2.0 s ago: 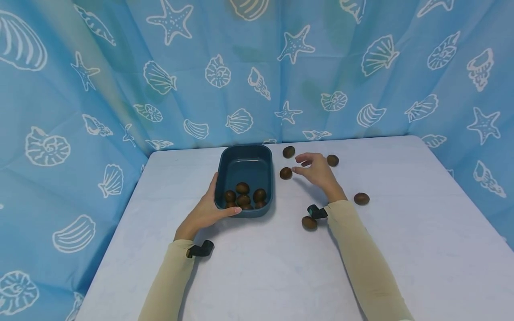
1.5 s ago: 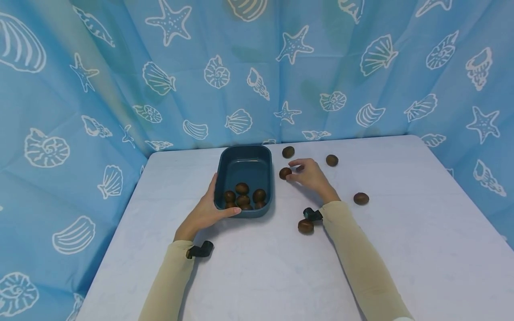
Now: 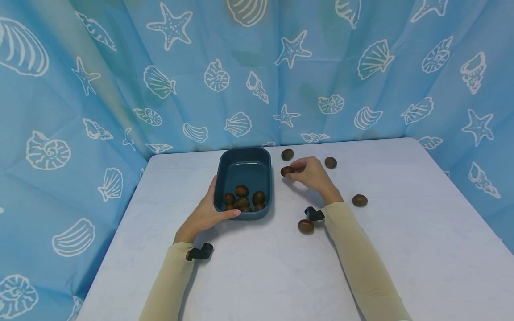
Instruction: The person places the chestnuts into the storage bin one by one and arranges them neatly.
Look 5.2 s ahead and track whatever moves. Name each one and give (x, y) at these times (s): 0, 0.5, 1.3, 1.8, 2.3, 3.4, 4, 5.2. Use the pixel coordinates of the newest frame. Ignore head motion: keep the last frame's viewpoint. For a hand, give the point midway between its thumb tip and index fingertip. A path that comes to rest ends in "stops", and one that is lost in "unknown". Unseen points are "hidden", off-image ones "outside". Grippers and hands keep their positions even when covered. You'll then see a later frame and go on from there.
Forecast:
brown chestnut: (287, 171) (281, 167) (273, 168) (264, 174) (256, 177) (254, 185) stops
right hand: (292, 171) (287, 167) (278, 170) (270, 173) (260, 177) (258, 184) (256, 187) (323, 161)

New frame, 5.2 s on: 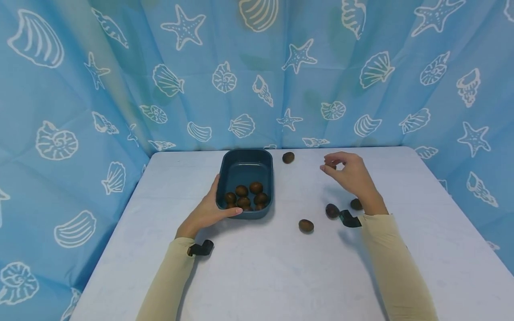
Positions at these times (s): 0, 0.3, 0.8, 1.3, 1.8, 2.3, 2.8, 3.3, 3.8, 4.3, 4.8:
brown chestnut: (357, 204) (357, 204) (357, 204) (357, 206) (356, 203) (349, 196) (337, 189) (330, 185) (323, 182) (307, 174) (286, 170)
right hand: (324, 164) (339, 171) (347, 186) (352, 199) (355, 204) (347, 198) (335, 190) (328, 185) (322, 183) (306, 175) (287, 170)

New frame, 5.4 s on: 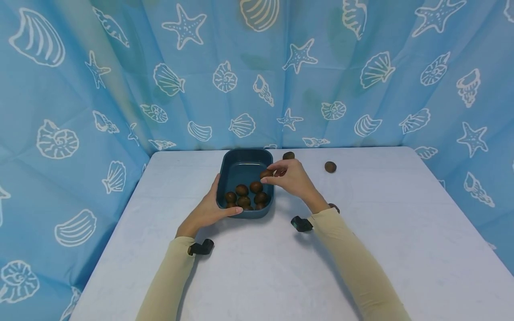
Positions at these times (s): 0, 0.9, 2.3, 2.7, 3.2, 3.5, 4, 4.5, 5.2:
brown chestnut: (267, 175) (260, 181) (257, 182) stops
right hand: (268, 175) (254, 187) (255, 187) (278, 174) (322, 169) (339, 176) (336, 192) (333, 207) (330, 208)

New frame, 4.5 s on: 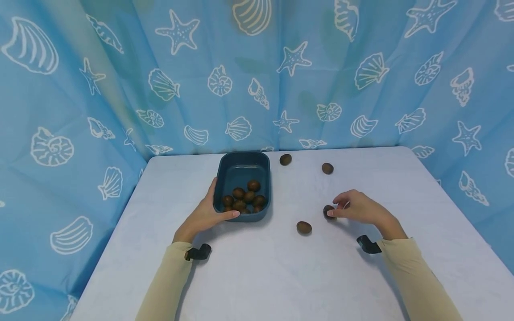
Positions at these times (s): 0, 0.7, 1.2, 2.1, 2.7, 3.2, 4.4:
dark brown chestnut: (329, 211) (327, 210) (324, 209) (314, 188) (280, 162) (256, 153) (226, 169)
right hand: (331, 208) (328, 210) (324, 209) (318, 189) (286, 164) (263, 154) (232, 168)

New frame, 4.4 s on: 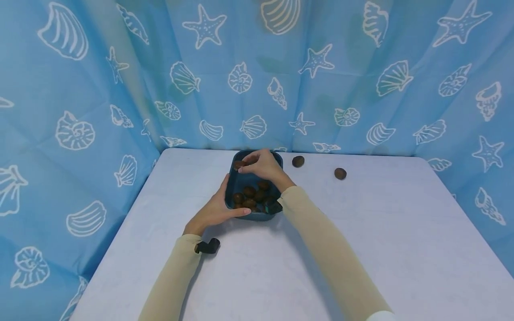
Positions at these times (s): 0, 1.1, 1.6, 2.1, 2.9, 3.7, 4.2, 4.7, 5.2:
dark brown chestnut: (239, 166) (240, 181) (239, 184) stops
right hand: (245, 166) (245, 183) (244, 184) (265, 163) (340, 159) (348, 169) (345, 171) (342, 173) (341, 173)

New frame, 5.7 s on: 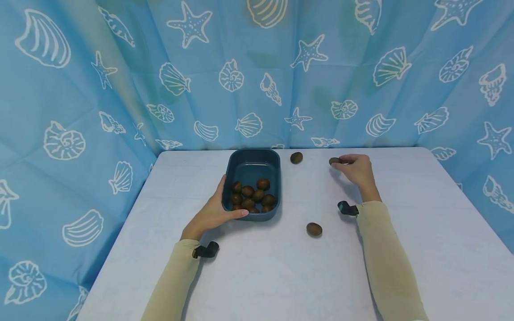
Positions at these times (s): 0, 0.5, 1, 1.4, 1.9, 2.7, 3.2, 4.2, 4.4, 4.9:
brown chestnut: (335, 161) (323, 157) (310, 157) (299, 155) (270, 150) (244, 160) (243, 169) (246, 180) stops
right hand: (337, 162) (326, 157) (313, 157) (301, 156) (275, 151) (250, 161) (249, 170) (250, 178) (250, 178) (254, 166)

